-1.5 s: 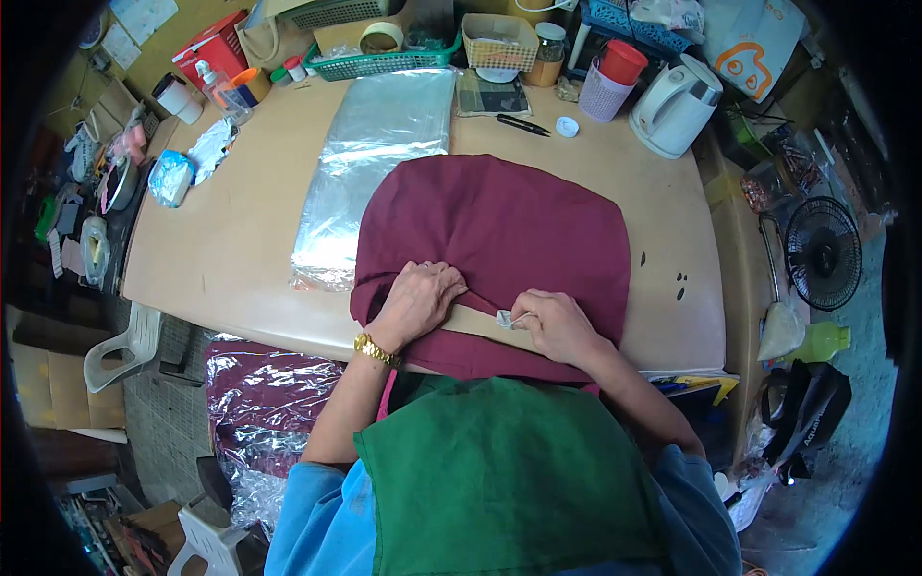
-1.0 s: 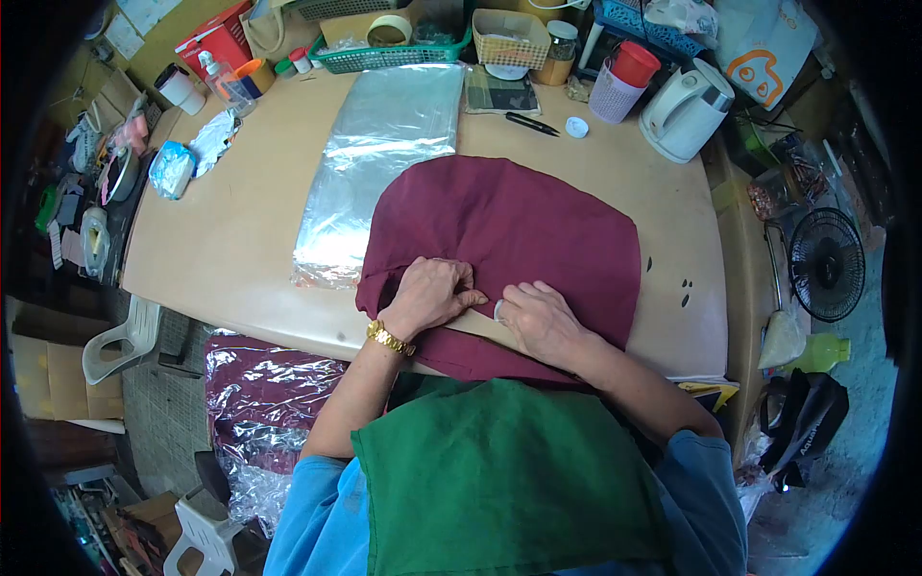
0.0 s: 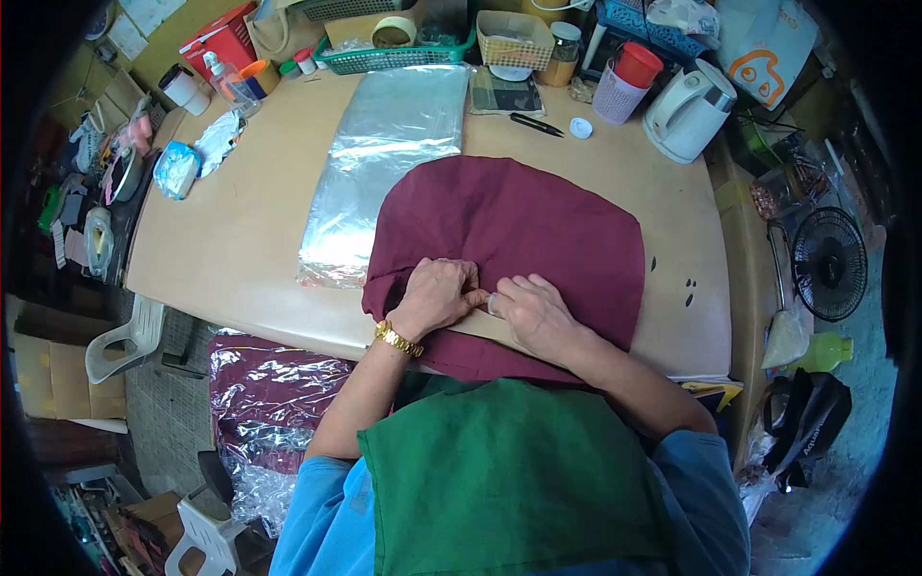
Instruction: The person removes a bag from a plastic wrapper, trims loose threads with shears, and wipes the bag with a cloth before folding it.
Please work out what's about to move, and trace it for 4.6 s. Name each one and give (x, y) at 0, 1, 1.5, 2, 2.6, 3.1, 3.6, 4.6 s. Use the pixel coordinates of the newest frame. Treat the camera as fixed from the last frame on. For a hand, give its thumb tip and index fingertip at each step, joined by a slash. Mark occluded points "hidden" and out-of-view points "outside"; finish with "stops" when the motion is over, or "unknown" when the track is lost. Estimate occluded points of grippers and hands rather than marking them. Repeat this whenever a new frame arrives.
maroon fabric shoulder bag: (507, 240) (507, 235) (508, 238) (511, 234) (548, 212) (556, 213) (551, 202) (549, 185)
small white wiping cloth: (491, 304) (496, 293) hidden hidden (559, 271) (469, 290) (482, 268) (489, 279)
left hand: (489, 295)/(465, 287) (490, 290)/(466, 281) (490, 289)/(466, 281) (494, 287)/(471, 281) (442, 303)/(449, 298) (459, 298)/(457, 281) (476, 297)/(482, 291) (483, 307)/(480, 267)
right hand: (507, 307)/(501, 309) (513, 303)/(511, 299) (503, 309)/(497, 303) (523, 303)/(520, 302) (568, 266)/(564, 266) (483, 283)/(484, 284) (483, 260)/(484, 258) (497, 280)/(504, 285)

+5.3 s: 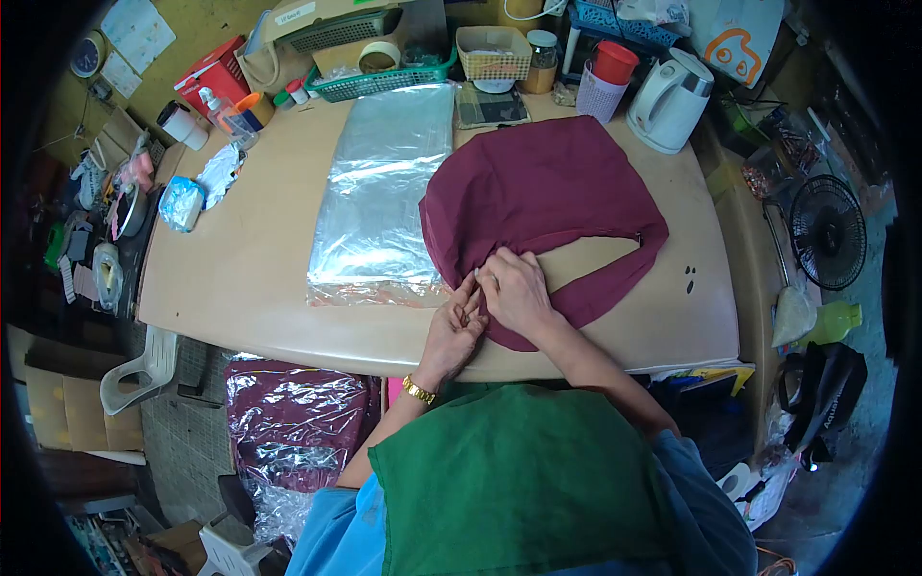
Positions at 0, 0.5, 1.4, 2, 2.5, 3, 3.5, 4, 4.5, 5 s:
maroon fabric shoulder bag: (540, 192) (543, 194) (495, 174) (462, 172) (464, 170) (457, 176) stops
small white wiping cloth: (478, 274) (494, 302) (548, 196) (517, 200) (515, 282) (517, 279) (522, 268) (511, 269) (502, 268) (503, 273)
left hand: (485, 319)/(472, 271) (483, 313)/(483, 276) (525, 375)/(523, 377) (525, 301)/(524, 272) (516, 293)/(503, 254) (515, 295)/(501, 257) (514, 298)/(501, 258) (512, 297)/(488, 246) (508, 295)/(482, 245) (508, 297)/(482, 251)
right hand: (485, 269)/(490, 274) (498, 297)/(504, 300) (532, 198)/(545, 200) (510, 202)/(517, 203) (522, 285)/(522, 275) (520, 273)/(525, 269) (523, 262)/(531, 260) (508, 266)/(513, 259) stops

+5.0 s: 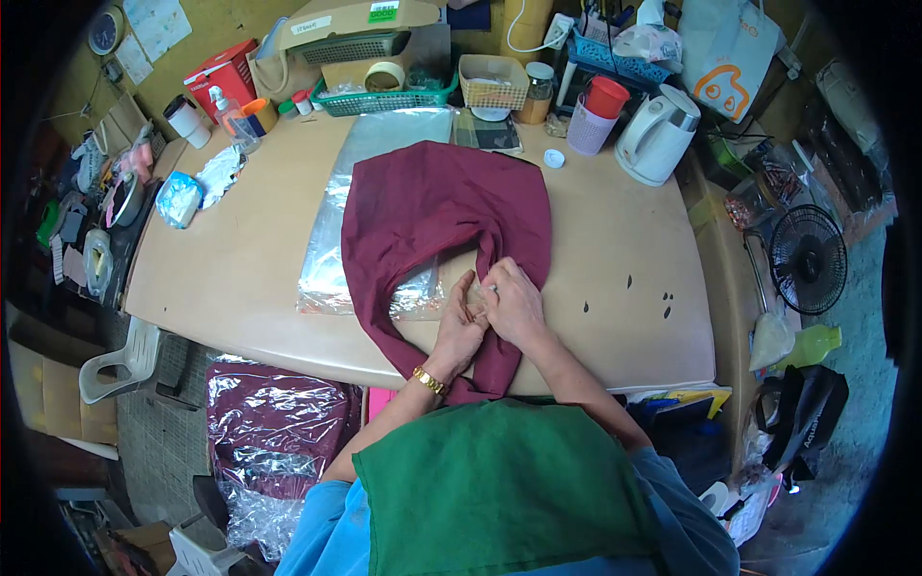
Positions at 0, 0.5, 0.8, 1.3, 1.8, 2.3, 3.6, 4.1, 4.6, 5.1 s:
maroon fabric shoulder bag: (445, 199) (445, 198) (445, 198) (441, 199) (446, 199) (452, 195) (501, 275) (509, 245) stops
small white wiping cloth: (488, 291) (499, 303) (499, 287) (502, 292) (484, 307) (553, 159) stops
left hand: (492, 315)/(469, 270) (491, 317)/(473, 272) (488, 318)/(476, 270) (488, 316)/(475, 270) (487, 316)/(473, 269) (484, 319)/(492, 286) (401, 228)/(388, 206) (462, 300)/(460, 264) (455, 334)/(450, 276) unknown
right hand: (488, 287)/(493, 283) (502, 296)/(510, 294) (503, 285)/(510, 283) (505, 292)/(511, 291) (493, 300)/(496, 292) (564, 157)/(569, 152) (594, 219)/(602, 203) (581, 273)/(592, 269) (579, 325)/(592, 319) (586, 323)/(599, 315)

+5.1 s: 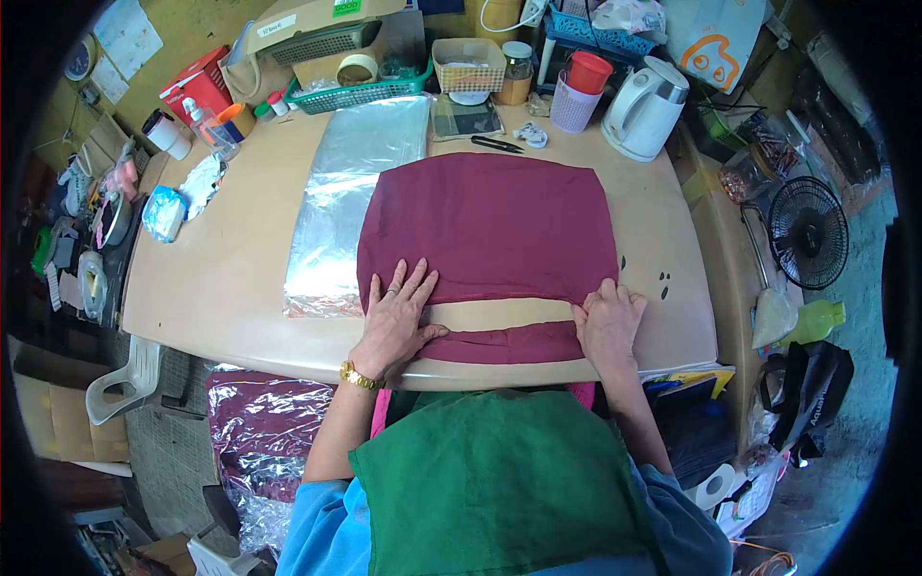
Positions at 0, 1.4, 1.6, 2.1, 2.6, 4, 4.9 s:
maroon fabric shoulder bag: (487, 235) (487, 249) (493, 275) (488, 131) (476, 242) stops
right hand: (579, 310)/(592, 301) (537, 305)/(541, 297) (590, 250)/(597, 243) (669, 124)/(673, 112) (610, 298)/(619, 277) (436, 294)/(445, 264) (462, 323)/(459, 267)

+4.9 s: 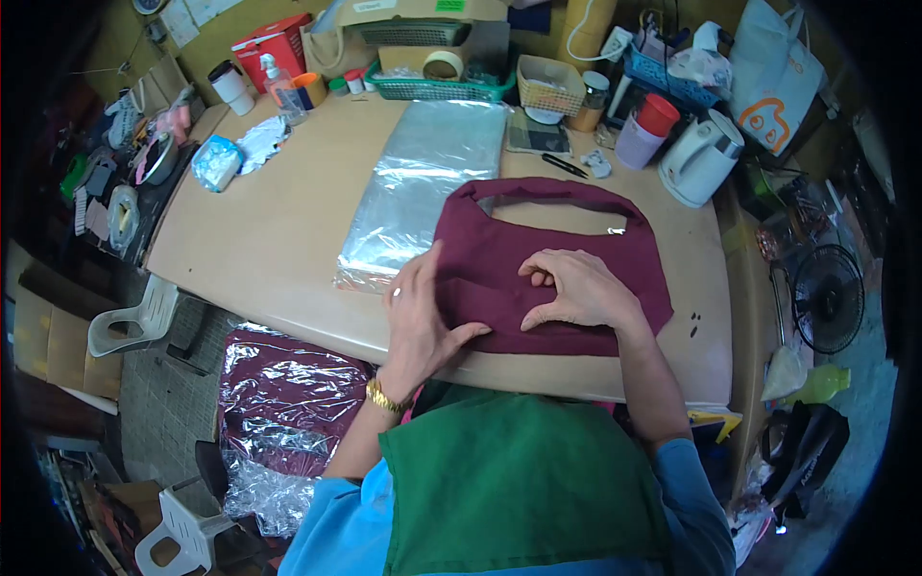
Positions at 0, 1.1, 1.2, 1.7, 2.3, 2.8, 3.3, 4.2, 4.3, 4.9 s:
maroon fabric shoulder bag: (533, 281) (551, 285) (552, 285) (556, 282) (559, 280) (558, 281) (560, 278) (553, 315) (549, 311) (545, 304)
left hand: (480, 325)/(439, 244) (452, 315)/(455, 315) (453, 318)/(458, 314) (528, 307)/(512, 255) (531, 325)/(542, 314) (465, 322)/(468, 320) (529, 310)/(516, 260) (533, 233)/(522, 230) (513, 209)/(513, 224) (435, 205)/(454, 208)
right hand: (526, 321)/(530, 270) (635, 349)/(637, 344) (634, 346)/(638, 344) (586, 304)/(604, 274) (605, 347)/(603, 329) (648, 344)/(649, 336) (591, 311)/(613, 278) (621, 235)/(601, 240) (629, 226)/(596, 239) (662, 253)/(635, 240)

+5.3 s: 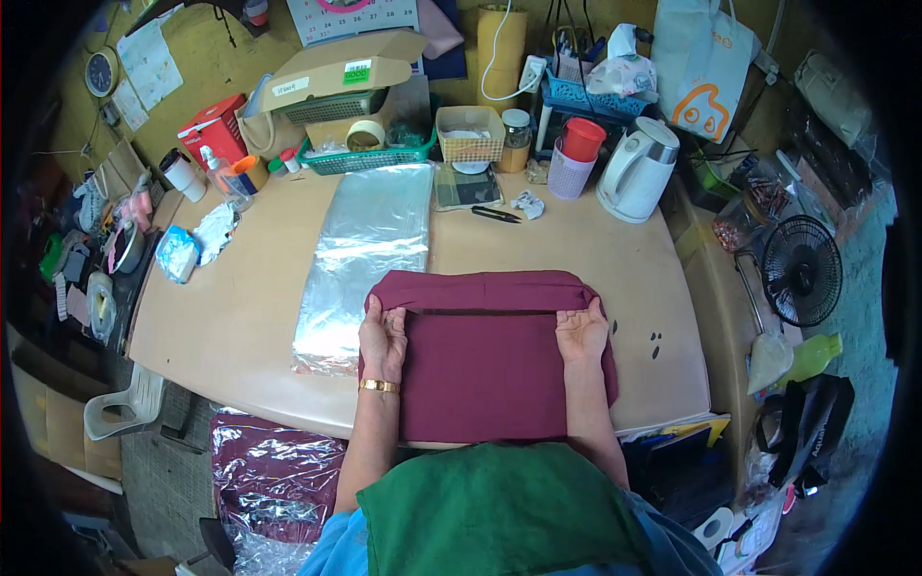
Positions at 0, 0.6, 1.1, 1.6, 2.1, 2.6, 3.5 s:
small white wiping cloth: (529, 203) (529, 203) (529, 203) (529, 203) (521, 200) (498, 316) (506, 315)
left hand: (371, 293)/(383, 287) (467, 292)/(446, 277) (427, 283)/(429, 272) (503, 370)/(500, 330) (503, 371)/(495, 327) (502, 371)/(487, 326) (502, 370)/(485, 325)
right hand: (599, 292)/(584, 283) (511, 312)/(519, 290) (562, 273)/(556, 266) (532, 205)/(528, 201) (528, 188)/(534, 186) (513, 323)/(509, 318) (511, 306)/(508, 303)

